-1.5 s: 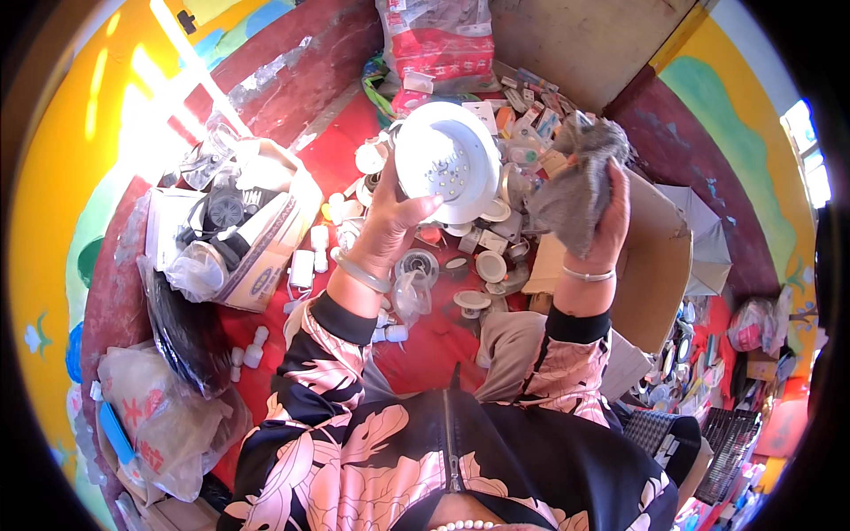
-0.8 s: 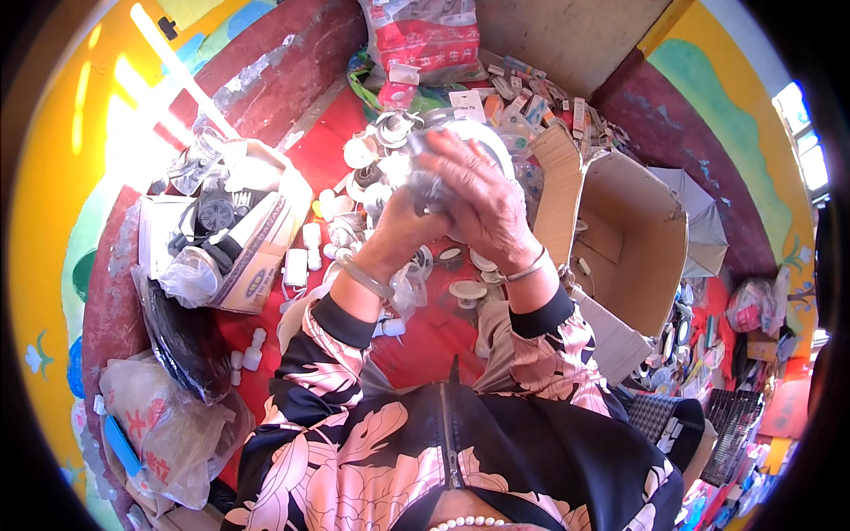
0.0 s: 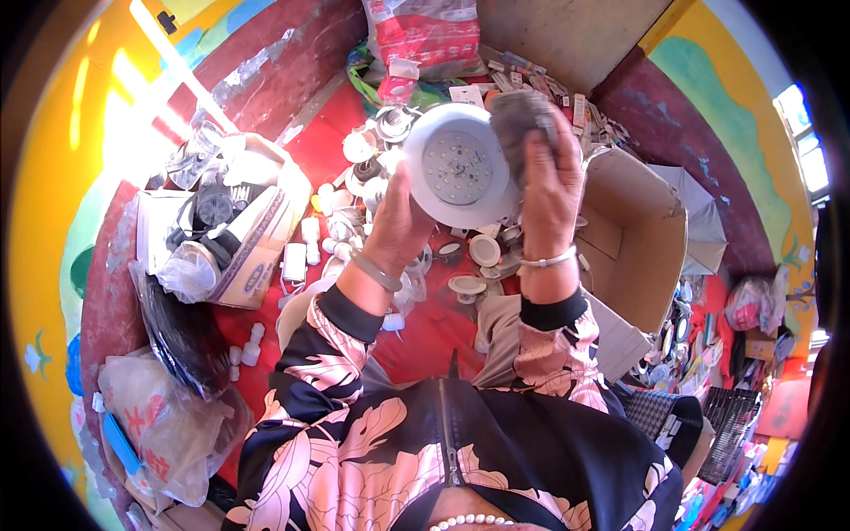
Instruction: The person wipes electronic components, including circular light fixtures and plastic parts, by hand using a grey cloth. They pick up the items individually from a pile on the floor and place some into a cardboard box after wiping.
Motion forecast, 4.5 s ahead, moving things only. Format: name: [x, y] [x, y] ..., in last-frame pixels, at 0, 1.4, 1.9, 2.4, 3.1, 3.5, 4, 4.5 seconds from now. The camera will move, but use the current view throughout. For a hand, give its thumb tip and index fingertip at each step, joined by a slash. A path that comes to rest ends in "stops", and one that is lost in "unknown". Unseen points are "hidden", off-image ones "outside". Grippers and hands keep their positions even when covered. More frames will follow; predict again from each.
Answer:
white round downlight with black heat sink: [460, 166] [430, 157] [438, 154] [432, 162] [394, 145] [362, 134] [372, 138] [417, 145]
grey cloth: [518, 130] [489, 159] [437, 173] [446, 154] [496, 189] [535, 171] [527, 172] [465, 190]
left hand: [397, 158]/[443, 140] [394, 150]/[415, 127] [397, 154]/[421, 134] [405, 154]/[417, 129] [341, 146]/[367, 123] [313, 149]/[333, 116] [323, 144]/[343, 118] [352, 147]/[400, 137]
right hand: [527, 136]/[537, 107] [503, 146]/[522, 120] [456, 202]/[433, 194] [475, 172]/[461, 142] [541, 161]/[531, 139] [584, 137]/[581, 125] [573, 135]/[560, 131] [395, 228]/[388, 208]

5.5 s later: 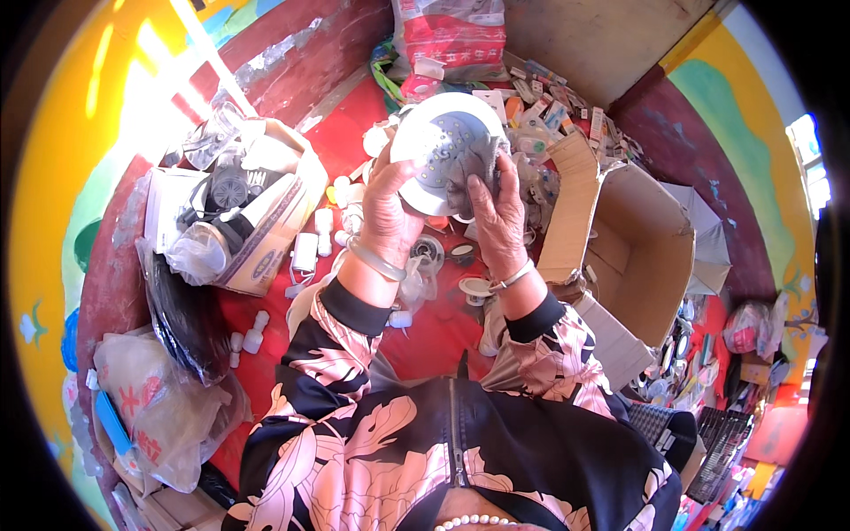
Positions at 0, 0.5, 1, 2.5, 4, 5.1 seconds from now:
white round downlight with black heat sink: [446, 153] [463, 166] [478, 191] [473, 181] [439, 155] [419, 144]
grey cloth: [475, 173] [541, 157] [523, 180] [507, 181] [549, 158] [469, 165]
left hand: [407, 153]/[423, 126] [421, 165]/[440, 135] [453, 179]/[473, 162] [449, 165]/[454, 139] [392, 127]/[443, 116] [368, 133]/[404, 111]
right hand: [478, 179]/[491, 149] [561, 154]/[567, 136] [514, 175]/[520, 160] [509, 185]/[517, 157] [579, 152]/[580, 135] [476, 175]/[473, 152]

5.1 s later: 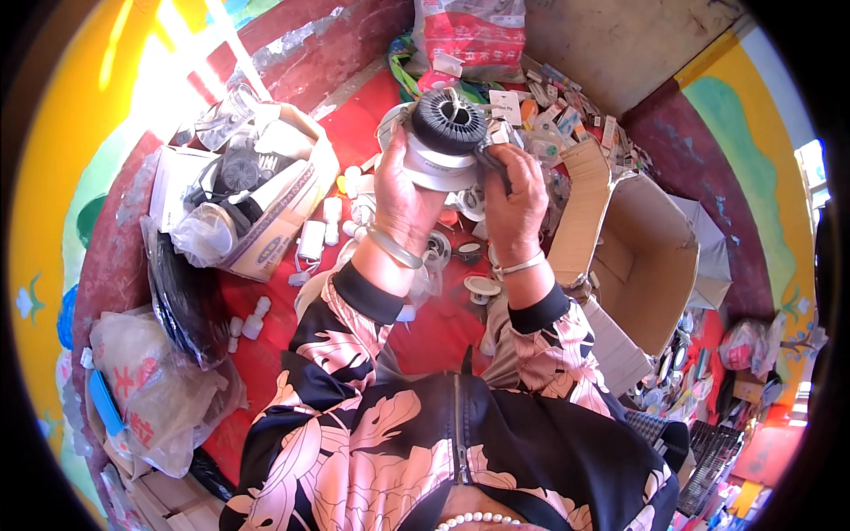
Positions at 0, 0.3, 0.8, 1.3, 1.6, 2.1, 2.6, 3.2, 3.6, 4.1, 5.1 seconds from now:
white round downlight with black heat sink: [444, 137] [437, 136] [402, 124] [423, 128] [427, 134] [440, 137] [421, 126] [470, 147] [471, 148] [472, 150] [483, 152]
grey cloth: [491, 162] [499, 164] [510, 168] [495, 157] [463, 180] [495, 160] [525, 182] [493, 204] [496, 202] [500, 202] [510, 209]
left hand: [393, 122]/[430, 103] [391, 125]/[431, 108] [352, 119]/[377, 96] [371, 119]/[408, 94] [386, 129]/[431, 109] [385, 126]/[430, 108] [392, 135]/[405, 102] [448, 177]/[470, 134] [458, 176]/[475, 133] [456, 168]/[476, 138] [479, 171]/[485, 136]
right hand: [497, 173]/[496, 150] [462, 191]/[452, 171] [542, 170]/[530, 152] [512, 157]/[526, 126] [457, 187]/[475, 151] [472, 192]/[458, 176] [565, 150]/[555, 129] [505, 185]/[519, 117] [515, 173]/[522, 134] [519, 171]/[528, 140] [538, 168]/[542, 153]

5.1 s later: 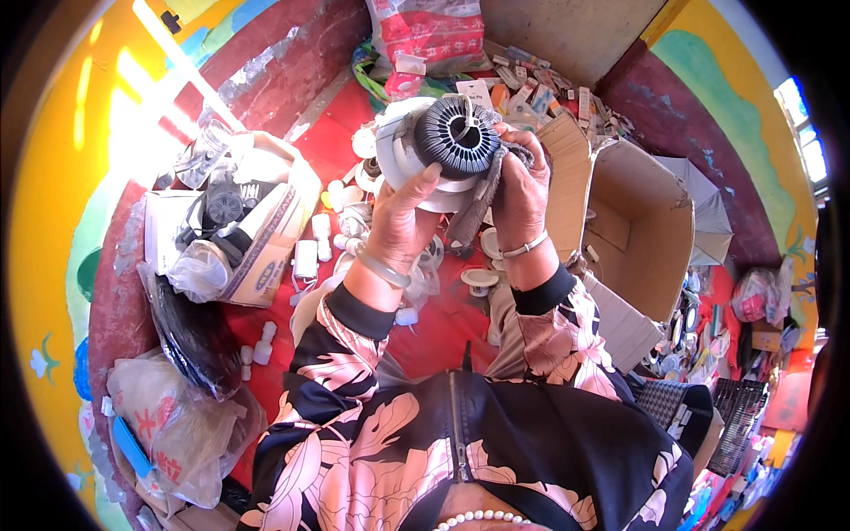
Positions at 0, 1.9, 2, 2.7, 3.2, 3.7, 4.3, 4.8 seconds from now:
white round downlight with black heat sink: [440, 149] [430, 149] [432, 149] [427, 140] [434, 140] [427, 137] [380, 131] [405, 140]
grey cloth: [481, 199] [481, 178] [485, 181] [508, 175] [485, 189] [464, 187] [499, 168] [471, 157]
left hand: [436, 168]/[441, 131] [396, 149]/[422, 124] [391, 147]/[422, 123] [399, 156]/[417, 119] [417, 157]/[425, 121] [404, 152]/[419, 123] [340, 143]/[359, 113] [362, 144]/[387, 114]
right hand: [502, 153]/[504, 138] [487, 146]/[477, 136] [487, 154]/[481, 136] [513, 136]/[513, 123] [490, 166]/[483, 123] [475, 159]/[480, 127] [525, 132]/[518, 121] [486, 158]/[478, 117]

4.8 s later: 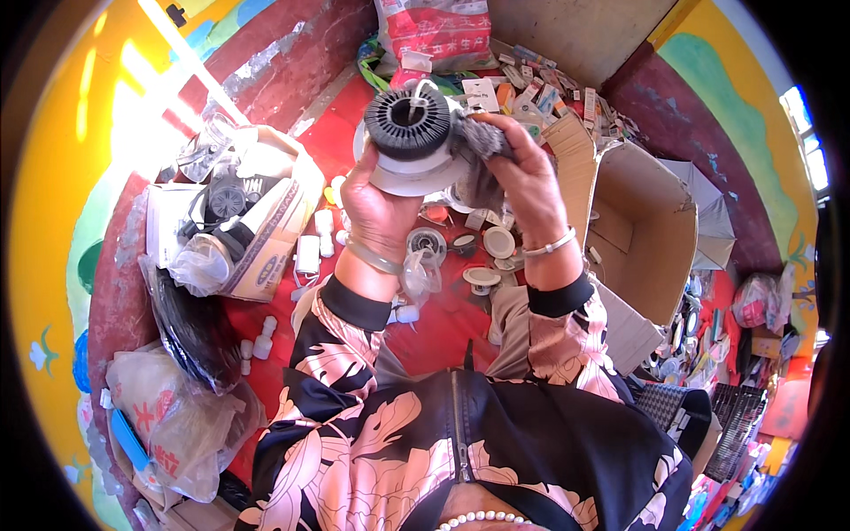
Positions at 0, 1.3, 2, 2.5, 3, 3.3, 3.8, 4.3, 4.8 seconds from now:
white round downlight with black heat sink: [412, 137] [413, 135] [429, 143] [432, 145] [429, 147] [417, 146] [401, 134] [435, 146] [422, 136]
grey cloth: [478, 155] [488, 158] [494, 152] [494, 155] [486, 151] [466, 162] [496, 179] [489, 183] [531, 157]
left hand: [368, 140]/[393, 110] [373, 139]/[397, 109] [390, 139]/[418, 115] [392, 138]/[421, 118] [399, 145]/[427, 124] [390, 146]/[414, 121] [361, 136]/[385, 105] [402, 147]/[425, 119] [441, 165]/[442, 141]
right hand: [493, 156]/[486, 115] [509, 151]/[513, 128] [510, 169]/[493, 149] [503, 165]/[487, 135] [484, 166]/[471, 158] [465, 187]/[454, 172] [534, 179]/[532, 167] [503, 169]/[488, 161] [581, 133]/[590, 105]

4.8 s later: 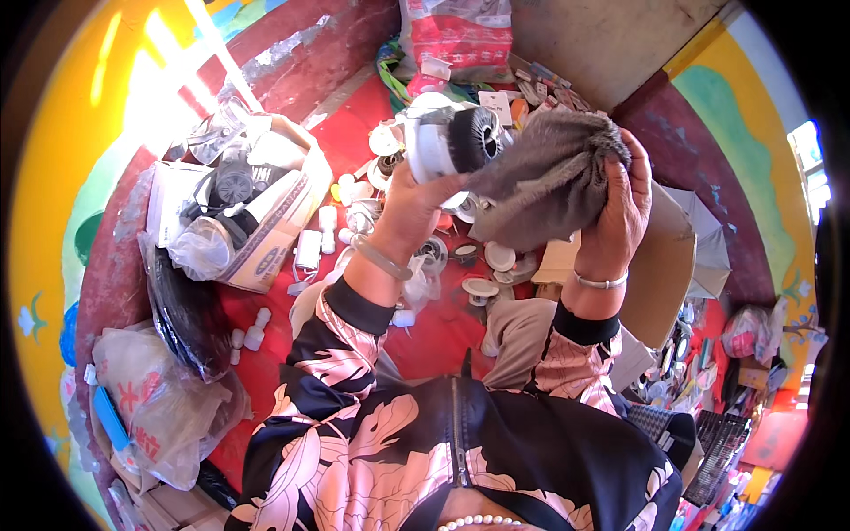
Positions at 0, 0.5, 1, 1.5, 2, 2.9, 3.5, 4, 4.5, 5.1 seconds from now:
white round downlight with black heat sink: [448, 143] [477, 167] [471, 165] [484, 171] [495, 192] [493, 243] [493, 226] [466, 183] [448, 177] [460, 193]
grey cloth: [551, 175] [486, 176] [564, 182] [507, 209] [537, 218] [550, 231] [538, 233] [545, 204] [564, 206] hidden
left hand: [463, 174]/[466, 150] [489, 198]/[494, 179] [479, 189]/[487, 169] [485, 203]/[489, 185] [479, 231]/[493, 207] [465, 234]/[498, 206] [468, 188]/[479, 186] [414, 141]/[446, 131] [416, 137]/[430, 138] [445, 160]/[448, 167]
right hand: [601, 158]/[612, 132] [497, 191]/[492, 163] [607, 167]/[614, 146] [521, 190]/[515, 171] [558, 188]/[551, 169] [549, 230]/[535, 202] [534, 228]/[521, 172] [570, 182]/[561, 162] [583, 173]/[578, 162] [499, 197]/[485, 173]

